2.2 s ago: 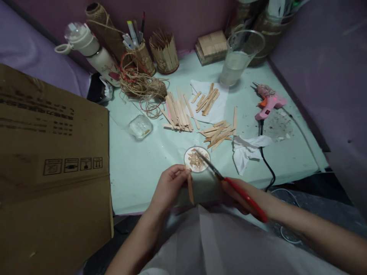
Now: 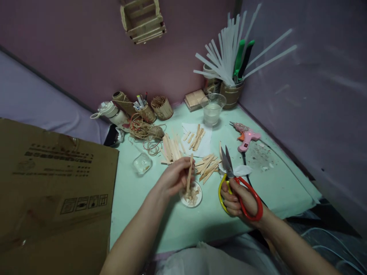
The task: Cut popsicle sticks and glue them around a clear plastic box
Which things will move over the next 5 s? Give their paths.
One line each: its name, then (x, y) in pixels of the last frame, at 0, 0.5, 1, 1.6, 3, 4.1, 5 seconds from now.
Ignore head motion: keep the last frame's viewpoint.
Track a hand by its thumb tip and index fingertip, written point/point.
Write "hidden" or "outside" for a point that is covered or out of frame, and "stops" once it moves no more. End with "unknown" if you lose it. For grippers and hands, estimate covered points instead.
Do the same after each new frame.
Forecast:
red and yellow scissors: (234, 182) hidden hidden (212, 229) (213, 226) (216, 195) (208, 230)
wooden popsicle stick: (189, 176) (194, 217) (194, 228) (192, 227) (188, 226) (189, 213) (190, 227)
left hand: (195, 162)/(194, 162) (194, 200)/(193, 200) (194, 207)/(192, 208) (192, 207)/(193, 210) (187, 208)/(186, 210) (191, 213)/(191, 217) (190, 206)/(187, 210)

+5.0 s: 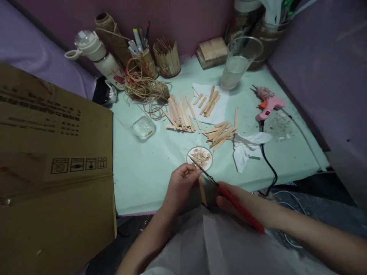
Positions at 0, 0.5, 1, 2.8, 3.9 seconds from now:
red and yellow scissors: (222, 190) (223, 190) (223, 191) (229, 182) (252, 148)
wooden popsicle stick: (202, 188) (201, 188) (202, 189) (192, 186) hidden
left hand: (204, 169)/(198, 173) (203, 169)/(200, 173) (202, 171)/(200, 176) (195, 168)/(193, 173) (204, 100)/(207, 99)
right hand: (209, 200)/(218, 203) (212, 205)/(218, 210) (210, 200)/(220, 206) (218, 184)/(232, 198) (254, 139)/(241, 156)

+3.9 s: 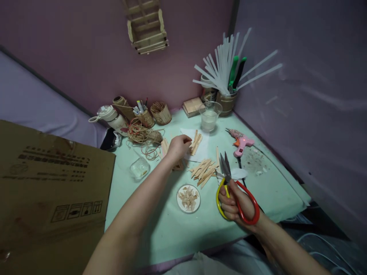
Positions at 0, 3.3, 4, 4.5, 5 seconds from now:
red and yellow scissors: (231, 186) (211, 237) (212, 236) (208, 236) (206, 221)
wooden popsicle stick: hidden (190, 233) (191, 233) (192, 236) (183, 224)
left hand: (190, 144)/(192, 143) (190, 212)/(189, 216) (192, 211)/(193, 219) (192, 214)/(192, 226) (180, 210)/(181, 219)
right hand: (229, 179)/(225, 195) (201, 257)/(210, 250) (198, 242)/(206, 250) (193, 243)/(206, 250) unknown

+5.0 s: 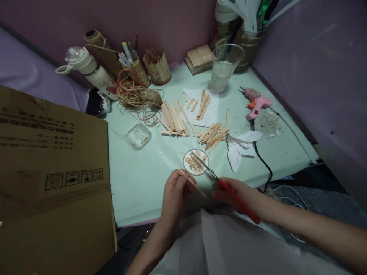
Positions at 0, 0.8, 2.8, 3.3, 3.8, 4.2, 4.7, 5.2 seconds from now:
red and yellow scissors: (217, 180) (216, 161) (218, 191) (217, 191) (220, 191) (239, 158) (243, 156) (244, 157)
wooden popsicle stick: (193, 184) (205, 184) (200, 190) (201, 193) (195, 193) (189, 146) hidden hidden
left hand: (189, 172)/(190, 180) (208, 187)/(206, 189) (200, 171)/(200, 178) (201, 174)/(201, 181) (195, 174)/(196, 180) (191, 147)/(192, 144) (199, 113)/(202, 112) (202, 98)/(201, 103)

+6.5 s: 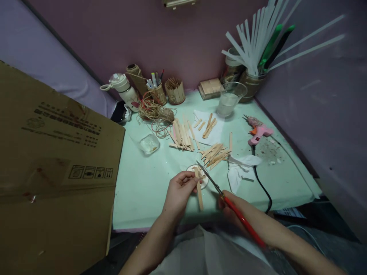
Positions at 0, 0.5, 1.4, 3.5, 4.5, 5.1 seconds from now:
red and yellow scissors: (227, 200) (217, 203) (218, 210) (224, 195) (223, 183) (217, 210)
wooden popsicle stick: (199, 189) (200, 200) (200, 206) (192, 195) (191, 187) (197, 205)
left hand: (202, 177)/(197, 177) (200, 184)/(196, 184) (200, 189)/(201, 193) (188, 184)/(184, 186) (196, 189)/(194, 192) (204, 191)/(197, 193)
right hand: (215, 208)/(224, 212) (206, 214)/(215, 215) (204, 213)/(214, 223) (208, 206)/(220, 209) (210, 194)/(218, 195) (205, 223)/(212, 224)

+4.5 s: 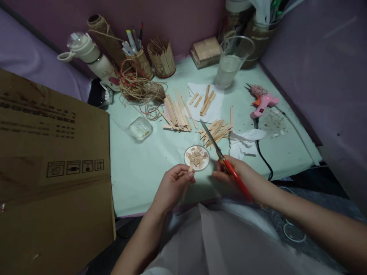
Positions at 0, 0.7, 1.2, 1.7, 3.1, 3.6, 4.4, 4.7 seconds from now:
red and yellow scissors: (225, 162) (220, 190) (220, 190) hidden (229, 174) (243, 152) stops
wooden popsicle stick: (191, 170) (199, 188) (200, 187) (201, 187) (185, 183) (192, 135) hidden hidden
left hand: (197, 172)/(195, 175) (205, 173)/(198, 175) (203, 172)/(199, 175) (199, 170)/(200, 178) (184, 166)/(186, 171) (195, 140)/(195, 135) (204, 96)/(204, 97) (205, 99)/(204, 99)
right hand: (211, 175)/(220, 174) (209, 204)/(215, 202) (205, 197)/(214, 205) unknown

